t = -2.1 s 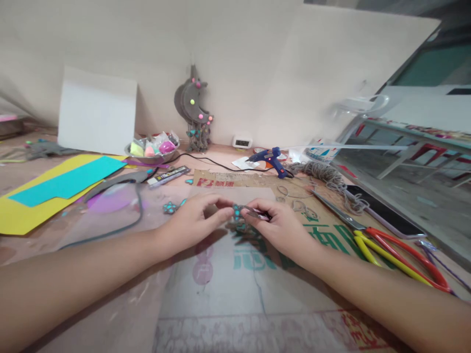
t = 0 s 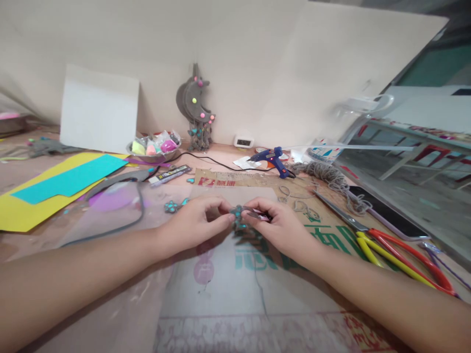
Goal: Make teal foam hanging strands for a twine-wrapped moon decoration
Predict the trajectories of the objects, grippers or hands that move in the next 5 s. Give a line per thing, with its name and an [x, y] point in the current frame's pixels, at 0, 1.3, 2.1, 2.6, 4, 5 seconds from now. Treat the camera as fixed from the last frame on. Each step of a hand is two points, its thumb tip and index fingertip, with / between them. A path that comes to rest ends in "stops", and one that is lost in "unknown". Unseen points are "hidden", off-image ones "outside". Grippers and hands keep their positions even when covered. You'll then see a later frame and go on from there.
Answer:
pink thread snips: [259, 215] [247, 210] [248, 211] [250, 211] [249, 212] [259, 213]
right hand: [243, 217]/[241, 217] [250, 212]/[246, 207] [250, 214]/[245, 206] [250, 213]/[244, 207] [250, 214]/[245, 207] [245, 215]/[243, 219]

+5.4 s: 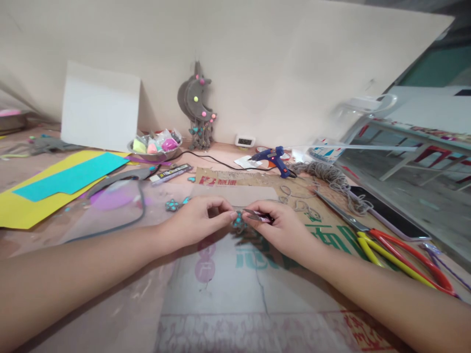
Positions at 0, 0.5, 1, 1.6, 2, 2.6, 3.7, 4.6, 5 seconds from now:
pink thread snips: [259, 216] [258, 218] [258, 217] [247, 209] [246, 210] stops
left hand: [236, 214]/[232, 223] [235, 216]/[232, 224] [235, 212]/[232, 219] [228, 209]/[225, 217] [230, 211]/[226, 219] [230, 212]/[226, 220] [231, 212]/[227, 221] stops
right hand: [246, 218]/[242, 221] [246, 220]/[241, 222] [246, 219]/[242, 220] [255, 212]/[247, 203] [253, 214]/[246, 205] stops

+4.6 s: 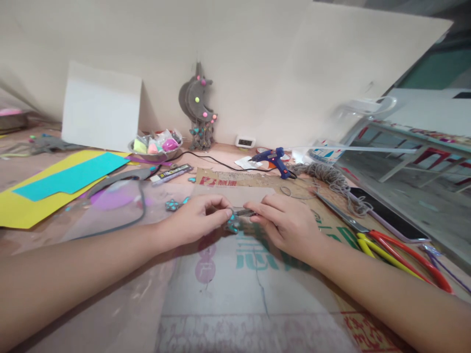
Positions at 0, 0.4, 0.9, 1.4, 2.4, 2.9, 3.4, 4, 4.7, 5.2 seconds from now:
pink thread snips: [247, 213] [247, 214] [248, 213] [247, 213] [248, 214] [248, 214] [261, 213] [266, 215] [272, 209] [266, 205]
teal heart-and-flower twine strand: [233, 222] [233, 223] [233, 222] [233, 222] [234, 222] [234, 223] [236, 220] [240, 217] [246, 216] [244, 212]
left hand: [233, 212]/[229, 221] [235, 214]/[230, 222] [234, 212]/[229, 222] [236, 213]/[231, 222] [233, 213]/[229, 223] [235, 213]/[228, 223] [236, 211]/[233, 219] [238, 223]/[238, 226] [236, 220]/[242, 216] [220, 225]/[242, 218]
right hand: [255, 216]/[247, 207] [255, 217]/[247, 209] [255, 218]/[247, 207] [255, 218]/[246, 209] [254, 218]/[245, 208] [256, 216]/[248, 209] [246, 216]/[244, 214] [252, 216]/[246, 216] [256, 205]/[252, 208] [252, 204]/[252, 213]

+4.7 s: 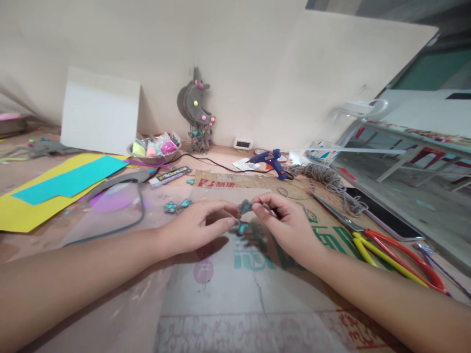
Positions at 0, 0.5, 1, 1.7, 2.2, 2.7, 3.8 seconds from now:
pink thread snips: [268, 210] [263, 206] [260, 193] [254, 196] [249, 193] stops
teal heart-and-flower twine strand: [244, 217] [241, 213] [227, 212] [236, 216] [228, 210] [229, 211] [259, 210]
left hand: [234, 221]/[239, 217] [218, 226]/[239, 219] [217, 218]/[239, 196] [231, 216]/[240, 197] [227, 206]/[233, 192] [231, 203]/[239, 194] [238, 211]/[242, 198]
right hand: [253, 206]/[249, 209] [249, 204]/[249, 214] [255, 199]/[253, 184] [255, 211]/[248, 210] [248, 245]/[241, 246] [239, 227]/[232, 209] [262, 190]/[264, 193]

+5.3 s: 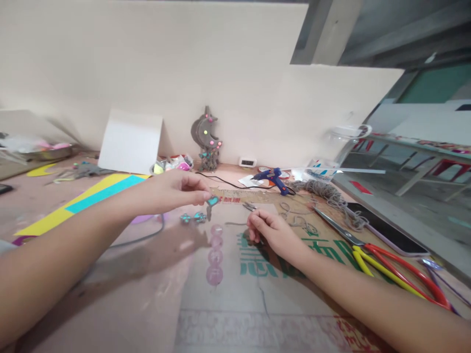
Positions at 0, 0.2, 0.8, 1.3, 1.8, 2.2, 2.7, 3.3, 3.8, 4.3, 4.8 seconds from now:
teal heart-and-flower twine strand: [210, 207] [214, 216] stops
teal heart-and-flower twine strand: [199, 217] [199, 217] [199, 217] [200, 212] [192, 223] [206, 220] [205, 215] [206, 224] [208, 217] [208, 215] [213, 207]
left hand: [213, 196]/[206, 203] [216, 197]/[207, 204] [206, 197]/[208, 196] [197, 214]/[198, 213] [201, 207]/[201, 209] [210, 203]/[207, 206] [207, 201]/[208, 201] [210, 224]/[215, 211] [213, 213]/[216, 207] [215, 208]/[218, 198] [200, 199]/[207, 197]
right hand: [249, 215]/[251, 228] [247, 216]/[250, 227] [245, 218]/[248, 227] [245, 219]/[247, 228] [244, 220]/[248, 230] [243, 222]/[248, 232] [243, 225]/[247, 234] [243, 226]/[247, 236] stops

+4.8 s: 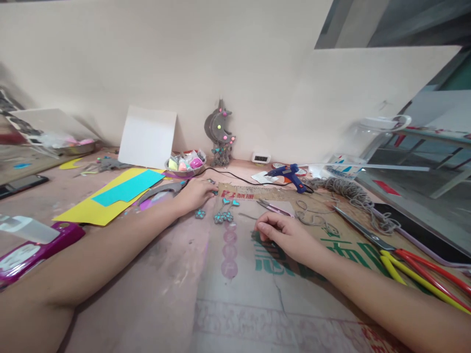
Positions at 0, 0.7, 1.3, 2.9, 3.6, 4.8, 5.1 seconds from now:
small teal foam heart: [215, 193] [233, 191] [255, 221] [259, 229] [254, 225] hidden hidden
short piece of twine: [249, 216] [249, 216] [249, 216] [249, 216] [249, 216] [267, 224] [268, 223]
left hand: [213, 194]/[220, 192] [232, 196]/[231, 199] [251, 223]/[247, 230] [254, 227]/[256, 231] [254, 224]/[258, 227] [254, 223]/[252, 229] [253, 224]/[251, 229]
right hand: [257, 224]/[259, 234] [267, 221]/[259, 215] [265, 222]/[260, 222] [304, 298]/[285, 280] [270, 229]/[273, 224] [279, 209]/[277, 205] [281, 211]/[279, 215]

